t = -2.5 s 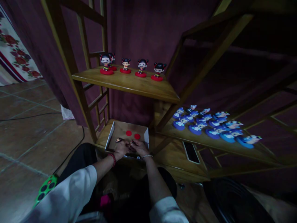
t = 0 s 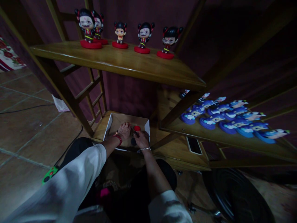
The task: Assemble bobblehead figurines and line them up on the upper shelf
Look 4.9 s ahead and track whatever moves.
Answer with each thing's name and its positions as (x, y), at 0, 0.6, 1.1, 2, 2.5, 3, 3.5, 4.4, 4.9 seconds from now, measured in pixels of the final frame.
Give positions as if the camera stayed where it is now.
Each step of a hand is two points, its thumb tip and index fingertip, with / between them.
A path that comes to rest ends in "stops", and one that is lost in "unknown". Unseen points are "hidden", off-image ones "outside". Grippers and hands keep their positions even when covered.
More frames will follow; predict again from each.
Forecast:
small black-haired bobblehead figurine: (136, 134) (136, 133) (136, 133) (135, 132) (134, 131) (134, 131) (134, 131) (130, 135) (128, 135)
round red figurine base: hidden hidden hidden (124, 127) (126, 129) (127, 130) (128, 132) (125, 137) (124, 137)
left hand: (129, 133)/(131, 128) (129, 130)/(131, 128) (131, 132)/(131, 130) (123, 129)/(126, 123) unknown
right hand: (135, 135)/(135, 133) (135, 134)/(135, 132) (135, 134)/(135, 132) (133, 133)/(133, 130) (133, 132)/(133, 128) (133, 131)/(133, 128) (132, 132)/(133, 129) (129, 135)/(129, 133) (128, 135)/(128, 132)

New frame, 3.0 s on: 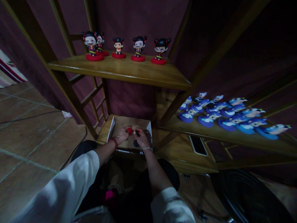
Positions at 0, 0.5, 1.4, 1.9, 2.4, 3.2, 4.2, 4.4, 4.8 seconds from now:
small black-haired bobblehead figurine: (136, 133) (136, 133) (132, 137) stops
round red figurine base: (129, 132) (131, 134) (127, 138) (126, 138) stops
right hand: (135, 133)/(135, 129) (134, 134)/(135, 131) (131, 137)/(131, 135) (130, 136)/(130, 133) (130, 137)/(130, 135) (129, 138)/(128, 135) (128, 140)/(128, 137) stops

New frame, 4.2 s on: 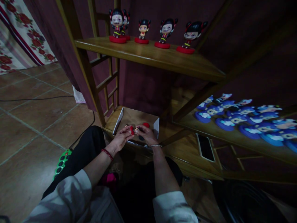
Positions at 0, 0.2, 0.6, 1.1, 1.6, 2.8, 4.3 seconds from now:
small black-haired bobblehead figurine: (138, 129) (138, 130) (138, 130) (138, 129) (137, 130) (133, 123) (122, 123)
round red figurine base: (132, 129) (132, 130) (133, 131) (133, 130) (132, 131) (126, 126) (116, 127)
left hand: (132, 132)/(132, 127) (132, 132)/(132, 127) (133, 132)/(132, 128) (132, 132)/(132, 128) (132, 132)/(132, 128) (126, 128)/(127, 120) (113, 129)/(118, 120)
right hand: (136, 131)/(136, 128) (135, 131)/(136, 128) (135, 131)/(136, 129) (135, 131)/(136, 130) (135, 132)/(135, 129) (130, 126)/(131, 121) (117, 126)/(118, 120)

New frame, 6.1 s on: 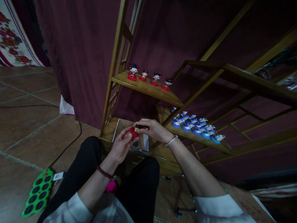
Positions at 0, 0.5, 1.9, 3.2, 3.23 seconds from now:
small black-haired bobblehead figurine: (137, 128) (137, 129) (138, 120) (154, 95) (154, 95)
round red figurine base: (134, 132) (133, 132) (135, 125) (152, 99) (152, 99)
left hand: (132, 133)/(133, 128) (133, 134)/(132, 128) (135, 126)/(133, 119) (154, 101)/(150, 94) (154, 101)/(150, 94)
right hand: (136, 131)/(132, 127) (135, 131)/(132, 127) (139, 124)/(137, 115) (154, 96)/(152, 92) (153, 96)/(151, 92)

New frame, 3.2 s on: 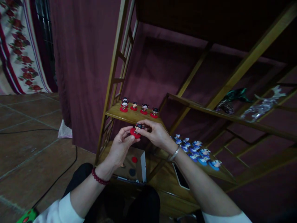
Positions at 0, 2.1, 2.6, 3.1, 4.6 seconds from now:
small black-haired bobblehead figurine: (138, 129) hidden hidden hidden (133, 153)
round red figurine base: (135, 134) (102, 162) (101, 157) (115, 154) (130, 158)
left hand: (136, 136)/(134, 128) (98, 164)/(106, 156) (100, 158)/(104, 151) (114, 156)/(117, 151) (130, 159)/(130, 152)

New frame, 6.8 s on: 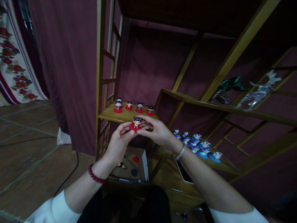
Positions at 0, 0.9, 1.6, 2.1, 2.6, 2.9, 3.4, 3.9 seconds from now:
small black-haired bobblehead figurine: (137, 123) (135, 112) (132, 109) (130, 109) stops
round red figurine base: (135, 128) (134, 117) (132, 114) stops
left hand: (135, 131)/(132, 123) (133, 121)/(130, 114) (132, 126)/(133, 118) (137, 128)/(132, 116) (135, 128)/(132, 115) (135, 128)/(132, 115) (134, 127)/(132, 116) (132, 128)/(132, 116)
right hand: (137, 132)/(135, 117) (135, 119)/(135, 108) (131, 116)/(132, 107) (129, 115)/(130, 107) (129, 114)/(130, 106) (129, 114)/(129, 106) (129, 115)/(129, 107) (131, 116)/(132, 108)

